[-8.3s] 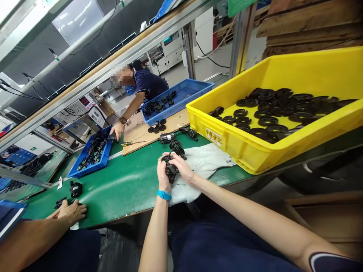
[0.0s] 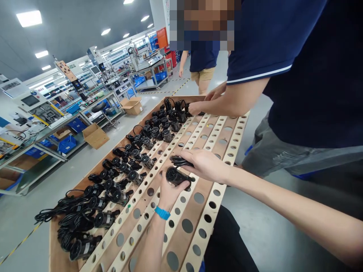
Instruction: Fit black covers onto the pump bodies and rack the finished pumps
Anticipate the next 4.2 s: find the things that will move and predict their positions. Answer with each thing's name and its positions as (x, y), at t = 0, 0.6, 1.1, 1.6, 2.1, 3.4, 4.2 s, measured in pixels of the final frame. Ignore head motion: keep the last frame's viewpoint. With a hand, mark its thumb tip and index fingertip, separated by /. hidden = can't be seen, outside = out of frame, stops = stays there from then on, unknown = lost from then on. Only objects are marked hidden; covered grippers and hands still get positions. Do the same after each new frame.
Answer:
black pump with bundled cord: (177, 178) (174, 178) (177, 181) (182, 186) (185, 177) (175, 184) (170, 183)
left hand: (187, 180)/(175, 169) (184, 180)/(173, 170) (187, 183)/(176, 173) (188, 191)/(181, 174) (190, 175)/(187, 169) (173, 170)/(172, 163) unknown
right hand: (183, 164)/(175, 157) (180, 166)/(184, 165) (180, 169)/(192, 168) (181, 169)/(183, 166) (167, 156)/(169, 156) (183, 184)/(181, 181) (178, 191)/(174, 188)

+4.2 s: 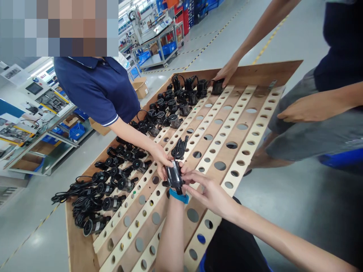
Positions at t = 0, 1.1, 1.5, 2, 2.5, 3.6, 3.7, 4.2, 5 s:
black pump with bundled cord: (175, 176) (179, 177) (191, 175) (198, 178) (200, 180) (195, 180) (192, 177) (167, 136) (162, 135)
right hand: (184, 185)/(179, 181) (191, 186)/(188, 176) (193, 186)/(193, 169) (204, 184)/(199, 168) (201, 182)/(200, 164) (200, 188)/(187, 171) (198, 185)/(185, 166) (171, 144)/(163, 135) (166, 141)/(157, 134)

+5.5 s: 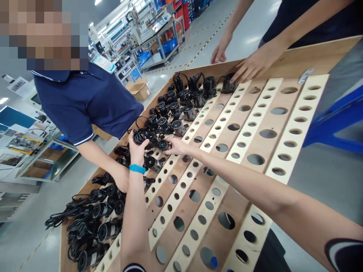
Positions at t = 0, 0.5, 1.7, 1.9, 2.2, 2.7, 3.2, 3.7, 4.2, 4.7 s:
black pump with bundled cord: (163, 145) (164, 145) (163, 146) (163, 146) (163, 146) (164, 143) (164, 142) (163, 143) (171, 144) hidden
left hand: (149, 138)/(136, 130) (147, 150)/(149, 131) unknown
right hand: (164, 153)/(160, 144) (164, 153)/(161, 143) (164, 153)/(162, 145) (164, 153)/(161, 145) (164, 153)/(161, 145) (167, 152)/(165, 144) (167, 153)/(165, 145) (166, 151)/(166, 145) (179, 150)/(172, 140) unknown

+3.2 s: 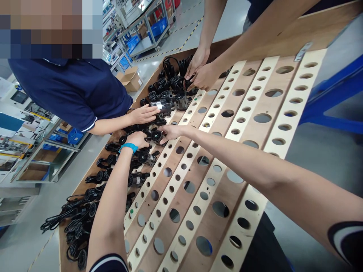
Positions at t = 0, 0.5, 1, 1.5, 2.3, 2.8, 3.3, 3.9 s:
black pump with bundled cord: (157, 135) (156, 136) (164, 136) hidden hidden hidden hidden hidden
left hand: (150, 121)/(149, 122) (150, 147)/(147, 144) (155, 139)/(149, 132) outside unknown
right hand: (160, 146)/(158, 138) (159, 144)/(159, 137) (172, 142)/(164, 133) unknown

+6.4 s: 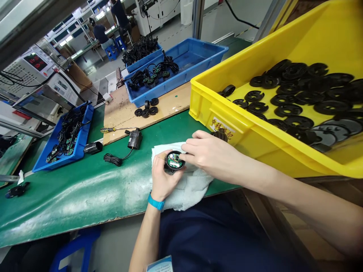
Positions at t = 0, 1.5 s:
left hand: (183, 166)/(173, 151) (183, 159)/(166, 150)
right hand: (183, 156)/(186, 161) (181, 147)/(183, 155)

